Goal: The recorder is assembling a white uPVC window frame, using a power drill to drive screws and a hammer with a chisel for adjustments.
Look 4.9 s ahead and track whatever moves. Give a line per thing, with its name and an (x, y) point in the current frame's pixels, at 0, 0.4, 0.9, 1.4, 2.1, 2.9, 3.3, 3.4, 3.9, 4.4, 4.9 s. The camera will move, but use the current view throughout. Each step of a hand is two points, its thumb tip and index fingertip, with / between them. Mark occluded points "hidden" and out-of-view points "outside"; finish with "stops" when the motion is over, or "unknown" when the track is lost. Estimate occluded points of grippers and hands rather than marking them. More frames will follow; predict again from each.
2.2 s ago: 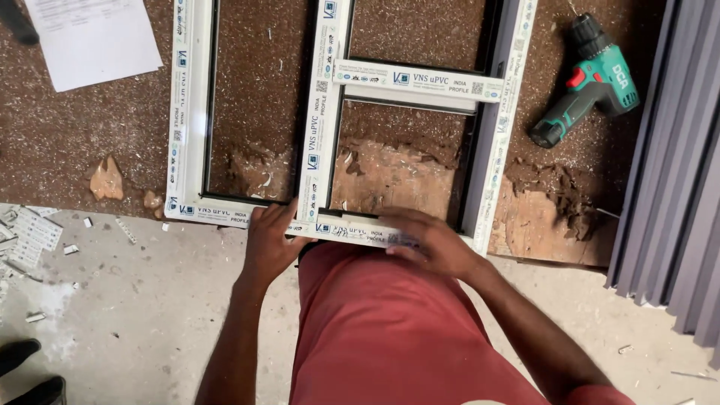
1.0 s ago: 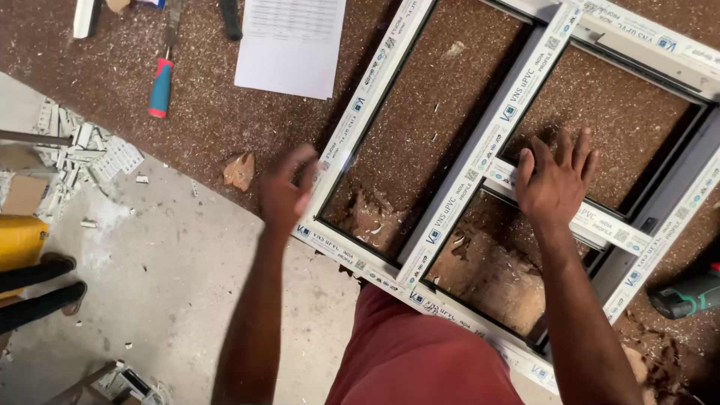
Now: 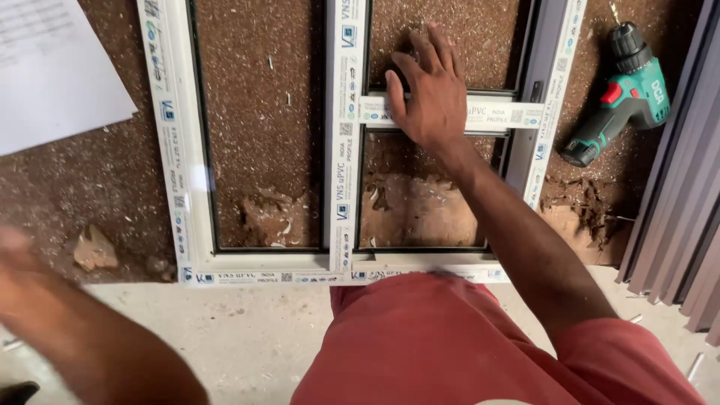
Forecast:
white uPVC window frame: (349, 109) (367, 148) (369, 140) (362, 137) (343, 127) (349, 121) (344, 119) (346, 116) (339, 114) (347, 103) (348, 93)
red-faced mallet with black grip: hidden (383, 215) (474, 200) (512, 163) (524, 153) (566, 181) (528, 191) (518, 195) (518, 133) outside outside
left hand: (33, 202)/(33, 202) (429, 294)/(409, 280) (366, 258)/(331, 250) (356, 269)/(328, 246) (352, 268)/(324, 246) (354, 263)/(324, 242) (356, 263)/(325, 242) (357, 264)/(326, 242) (356, 260)/(325, 241) (370, 281)/(328, 249) (366, 279)/(330, 245)
right hand: (393, 75)/(398, 56) (402, 286)/(369, 248) (513, 210)/(470, 199) (551, 191)/(494, 179) (571, 187)/(511, 174) (617, 189)/(557, 181) (587, 194)/(517, 191) (567, 184)/(497, 182) (555, 162)/(506, 140) (612, 30)/outside (527, 149)/(554, 106)

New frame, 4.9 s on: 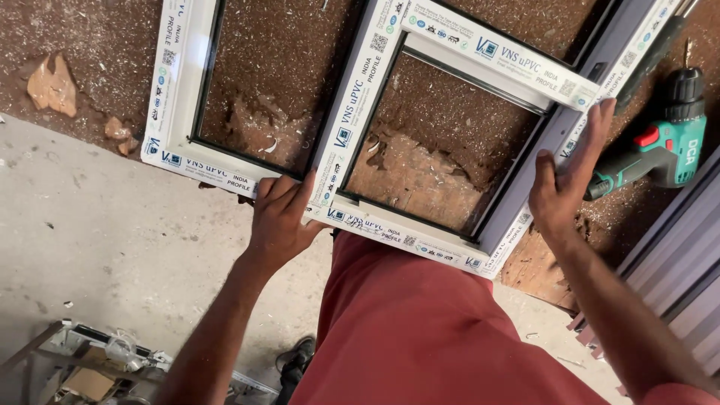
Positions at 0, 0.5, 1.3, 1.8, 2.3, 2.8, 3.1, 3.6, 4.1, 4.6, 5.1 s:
white uPVC window frame: (391, 16) (393, 15) (393, 4) outside outside stops
teal cordless drill: (668, 144) (668, 144) (668, 144) outside (542, 286) (384, 259) (356, 251) (364, 241) (347, 258) (417, 288) (497, 281)
small silver screw: hidden hidden outside outside outside outside outside outside (334, 64) (359, 150) (401, 194)
left hand: (334, 223)/(311, 169) (335, 221)/(314, 169) (334, 222)/(315, 168) (323, 226)/(307, 170) (77, 32)/outside outside outside outside (311, 95)/(317, 86) (347, 131)/(351, 124) (386, 190)/(388, 169)
right hand: (547, 151)/(596, 109) (552, 160)/(597, 116) (614, 171)/(713, 169) (662, 220)/(672, 205) (496, 254)/(496, 238) (372, 234)/(386, 222) (346, 225)/(360, 214) (344, 233)/(357, 222) (321, 250)/(354, 235) (379, 283)/(394, 256) (453, 290)/(457, 271)

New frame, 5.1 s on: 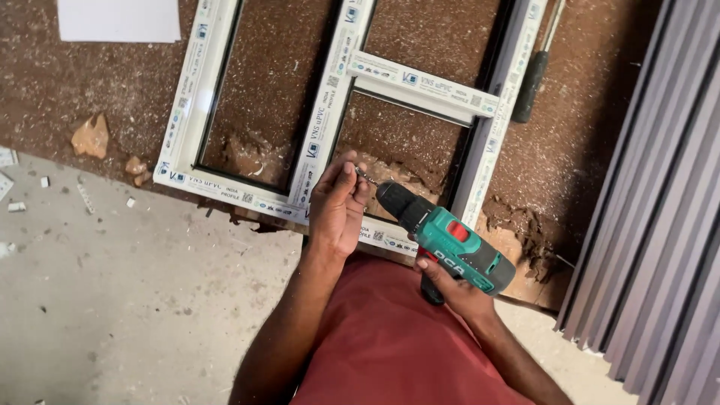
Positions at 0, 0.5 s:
teal cordless drill: (454, 245) (451, 198)
small silver screw: (363, 174) (345, 156)
left hand: (350, 170)/(352, 158) (318, 145)/(307, 126)
right hand: (422, 265)/(425, 250) (411, 219)/(404, 207)

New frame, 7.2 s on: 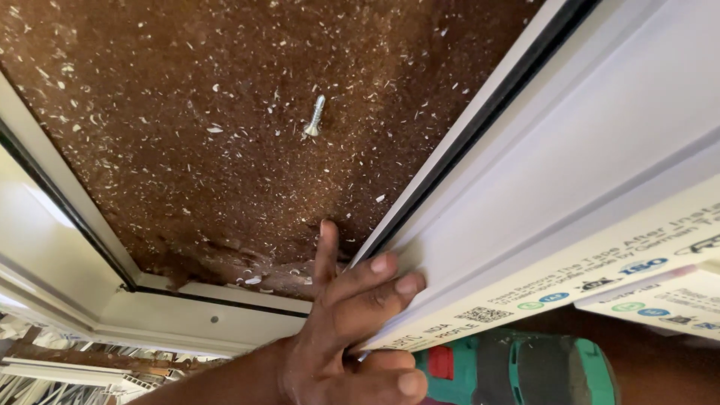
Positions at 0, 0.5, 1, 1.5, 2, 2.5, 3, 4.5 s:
white uPVC window frame: (596, 264) (605, 276) (611, 277) (585, 261) (474, 222) outside outside (521, 274)
teal cordless drill: hidden hidden (518, 375) (508, 381) (466, 345) outside outside outside
left hand: (404, 373)/(416, 367) (419, 380)/(419, 379) (417, 386)/(415, 374) (399, 369)/(419, 399) (381, 367)/(388, 393) outside outside/(322, 393) (235, 195)/(236, 184)

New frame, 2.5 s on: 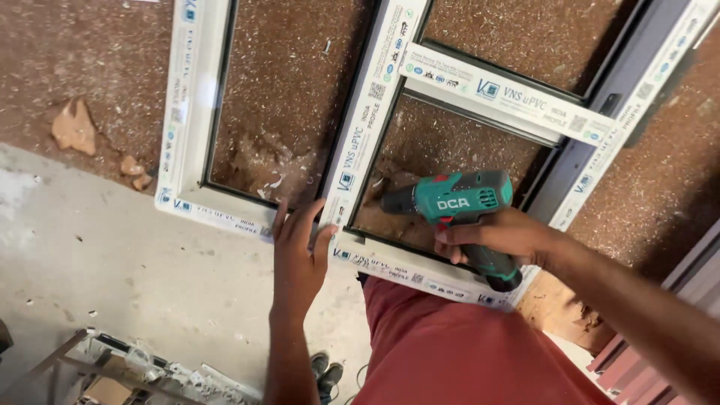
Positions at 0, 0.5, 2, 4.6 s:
white uPVC window frame: (391, 62) (388, 82) (387, 39) hidden
teal cordless drill: (461, 202) (477, 255) (471, 297) outside
left hand: (333, 225)/(323, 198) (347, 242)/(320, 208) (312, 30)/(310, 36) unknown
right hand: (443, 240)/(439, 244) (441, 273)/(435, 260) (443, 276)/(445, 264) outside

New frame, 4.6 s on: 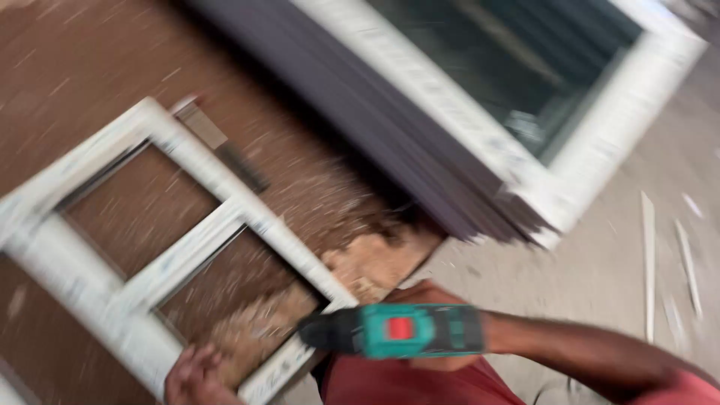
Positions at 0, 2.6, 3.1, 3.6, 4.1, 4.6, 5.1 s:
white uPVC window frame: hidden (183, 281) (178, 278) (177, 278) (173, 281) (76, 313) (70, 324)
teal cordless drill: (405, 332) hidden hidden hidden (200, 326) (192, 262) (310, 162)

